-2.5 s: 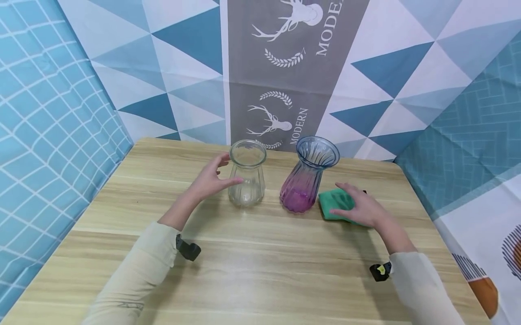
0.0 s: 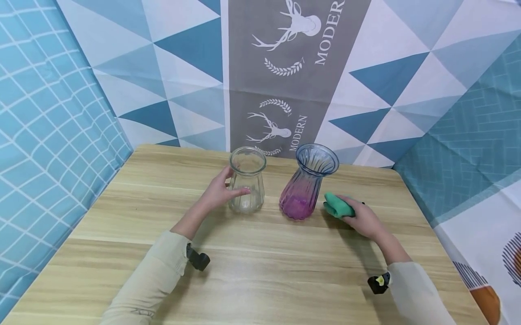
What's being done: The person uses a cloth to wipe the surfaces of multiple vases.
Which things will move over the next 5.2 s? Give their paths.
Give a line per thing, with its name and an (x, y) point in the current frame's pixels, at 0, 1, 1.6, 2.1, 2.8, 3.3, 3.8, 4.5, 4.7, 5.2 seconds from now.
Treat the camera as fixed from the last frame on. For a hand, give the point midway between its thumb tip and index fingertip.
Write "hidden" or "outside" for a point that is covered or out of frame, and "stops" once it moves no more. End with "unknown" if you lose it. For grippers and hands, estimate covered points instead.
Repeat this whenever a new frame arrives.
green cloth with black trim: (339, 207) (341, 221) (330, 222) (318, 221) (300, 217) (287, 210) (276, 204) (267, 200) stops
right hand: (337, 207) (332, 206) (320, 206) (308, 204) (292, 198) (281, 190) (273, 183) (264, 179) (262, 178) (253, 176)

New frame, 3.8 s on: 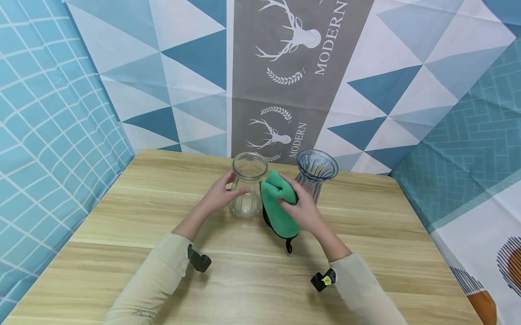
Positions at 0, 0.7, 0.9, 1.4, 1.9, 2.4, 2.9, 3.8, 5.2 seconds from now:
green cloth with black trim: (278, 207) (269, 203) (267, 204) (266, 204) (267, 208) (271, 213) (270, 210) (272, 212) (272, 216)
right hand: (274, 187) (266, 183) (264, 182) (256, 180) (258, 185) (261, 190) (259, 184) (261, 189) (261, 193)

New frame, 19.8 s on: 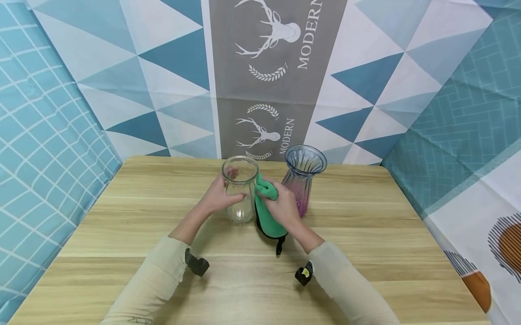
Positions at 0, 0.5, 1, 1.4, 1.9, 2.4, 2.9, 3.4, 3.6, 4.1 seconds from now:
right hand: (255, 186) (252, 188) (253, 194) (254, 193) (253, 188) (253, 193) (254, 197) (256, 189) stops

